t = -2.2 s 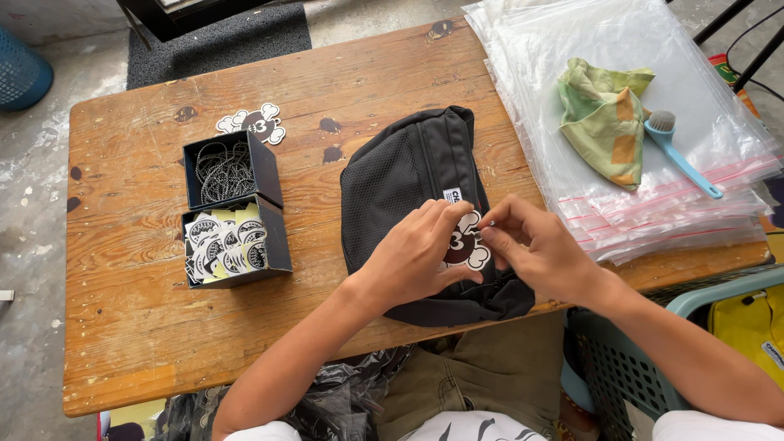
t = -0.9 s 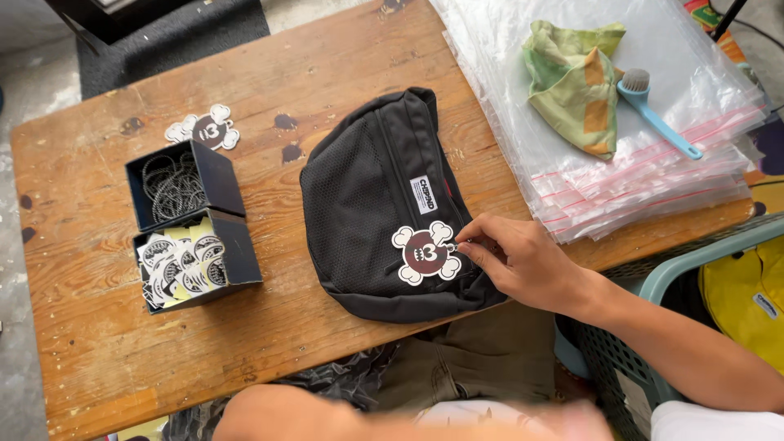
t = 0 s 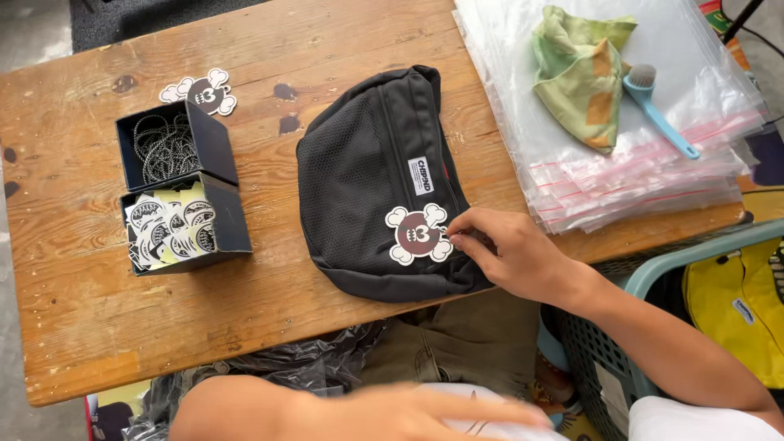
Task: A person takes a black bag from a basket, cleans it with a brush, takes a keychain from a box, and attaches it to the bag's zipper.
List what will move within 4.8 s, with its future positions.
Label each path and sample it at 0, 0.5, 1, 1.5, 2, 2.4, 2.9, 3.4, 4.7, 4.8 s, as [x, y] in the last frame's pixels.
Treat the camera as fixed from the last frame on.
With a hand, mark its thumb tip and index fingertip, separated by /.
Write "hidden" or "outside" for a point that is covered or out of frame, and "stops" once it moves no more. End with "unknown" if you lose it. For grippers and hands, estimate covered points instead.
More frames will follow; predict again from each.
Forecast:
left hand: [445, 276]/[456, 239] [442, 245]/[454, 205] [424, 244]/[447, 227] [456, 243]/[457, 227] [452, 234]/[450, 231] [447, 232]/[450, 230] [446, 228]/[447, 227] [446, 238]/[452, 240] [456, 239]/[453, 251] [457, 239]/[455, 251]
right hand: [457, 241]/[452, 241] [456, 236]/[447, 235] [468, 235]/[459, 226] [467, 231]/[466, 224] [462, 232]/[458, 225] [448, 276]/[453, 269] [472, 225]/[470, 226] [470, 225]/[468, 229] [467, 251]/[472, 246] [470, 252]/[474, 249]

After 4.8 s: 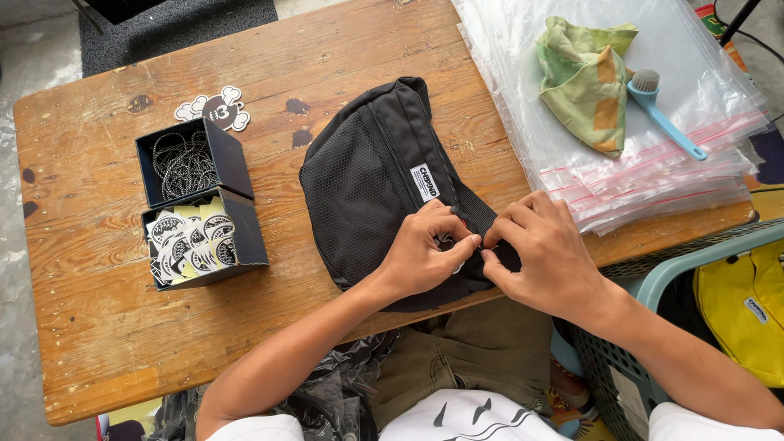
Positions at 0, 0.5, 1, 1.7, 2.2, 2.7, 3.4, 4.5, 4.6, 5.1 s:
left hand: [476, 244]/[475, 256] [479, 242]/[479, 246] [476, 233]/[477, 251] [449, 222]/[480, 221] [448, 220]/[473, 212] [471, 242]/[467, 241] [471, 239]/[470, 242] [470, 239]/[472, 247] [469, 244]/[468, 249] [473, 244]/[472, 243]
right hand: [489, 257]/[494, 253] [490, 249]/[490, 252] [496, 249]/[497, 253] [481, 251]/[476, 248] [452, 242]/[452, 242] [477, 236]/[470, 234] [480, 240]/[481, 214] [483, 235]/[480, 226] [482, 238]/[476, 233] [483, 246]/[479, 225]

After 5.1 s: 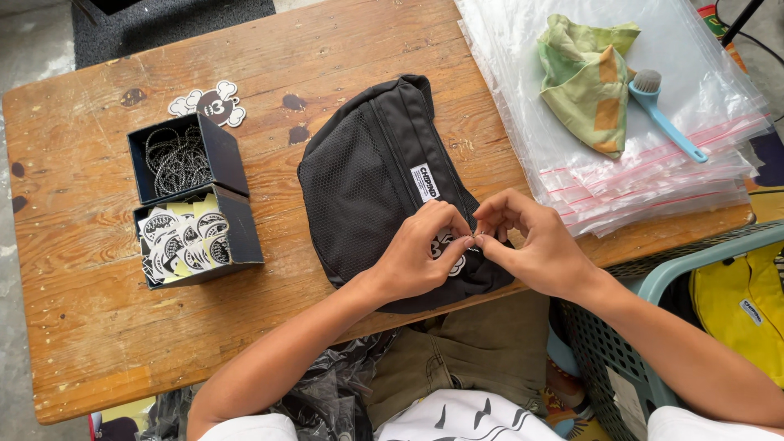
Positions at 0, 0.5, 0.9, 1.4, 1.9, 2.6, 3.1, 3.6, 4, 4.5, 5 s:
right hand: [481, 248]/[478, 226] [484, 237]/[472, 242] [485, 238]/[481, 241] [488, 239]/[501, 246] [485, 242]/[485, 254] [483, 237]/[481, 253] [483, 236]/[481, 252] [479, 241]/[476, 241] [483, 238]/[484, 245] stops

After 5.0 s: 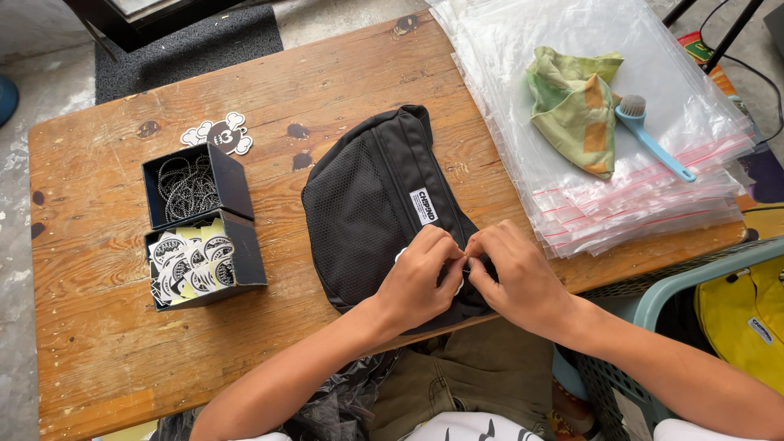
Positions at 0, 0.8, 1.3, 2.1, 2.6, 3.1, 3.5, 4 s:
black zippered bag: [393, 218] [393, 218] [393, 218] [393, 218] [393, 218] [391, 230] [389, 242] [645, 305]
skull-and-crossbones keychain tag: [441, 269] [446, 272] [446, 271] [445, 273] [437, 282] [422, 287] [384, 295] [533, 291]
left hand: [462, 262]/[459, 268] [464, 258]/[464, 265] [468, 260]/[463, 272] [461, 263]/[457, 273] [463, 286]/[454, 281] [461, 381]/[461, 316] [397, 382]/[394, 353] [465, 324]/[471, 312]
right hand: [477, 262]/[476, 267] [476, 263]/[475, 267] [480, 259]/[478, 266] [488, 258]/[489, 265] [495, 236]/[499, 240] [384, 156]/[374, 113] [415, 154]/[431, 132] outside

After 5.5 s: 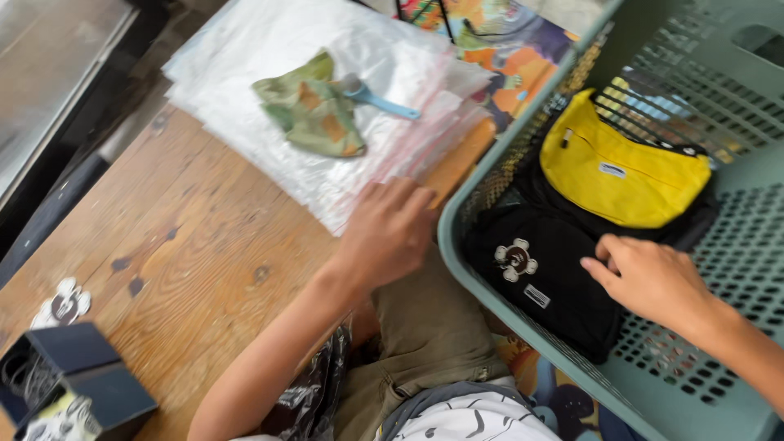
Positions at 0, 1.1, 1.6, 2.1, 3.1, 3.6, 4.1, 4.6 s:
light blue brush: [377, 99] [382, 100] [393, 79] [373, 98] stops
green and orange cloth: [310, 108] [310, 108] [310, 108] [310, 108] [208, 301] [231, 296] [139, 255] [190, 284]
clear plastic zip bag: [328, 98] [328, 98] [320, 104] [264, 219] [211, 253] [214, 255] [232, 243] [225, 250]
left hand: [434, 216]/[430, 209] [353, 184]/[348, 185] [316, 187]/[307, 191] [212, 325]/[205, 337] [106, 353]/[115, 309] [191, 364]/[130, 313] [245, 361]/[165, 312] [248, 353]/[122, 322]
right hand: [588, 270]/[608, 275] [388, 113]/[391, 102] [398, 98]/[403, 86] [317, 211]/[313, 182] [214, 340]/[189, 348] [213, 316]/[180, 330] [120, 294]/[111, 283] [175, 333]/[145, 317]

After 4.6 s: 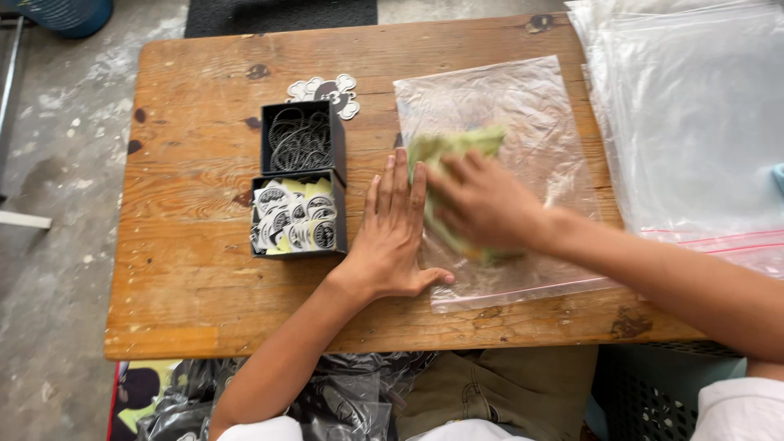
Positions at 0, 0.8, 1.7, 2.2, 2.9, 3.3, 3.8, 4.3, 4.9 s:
green and orange cloth: [459, 184] [525, 105] [492, 245] [585, 212] [469, 235] [417, 127] [548, 78] [585, 202] [473, 239]
left hand: [462, 288]/[422, 174] [457, 288]/[437, 189] [452, 249]/[436, 193] [455, 247]/[435, 195] [467, 272]/[441, 183] [465, 292]/[431, 183] [464, 282]/[436, 190] [461, 258]/[437, 195] [440, 224]/[436, 194]
right hand: [432, 218]/[424, 182] [503, 125]/[500, 89] [460, 275]/[438, 256] [565, 231]/[562, 186] [451, 267]/[437, 248] [404, 154]/[393, 136] [526, 75]/[527, 60] [567, 223]/[550, 200] [438, 263]/[424, 251]

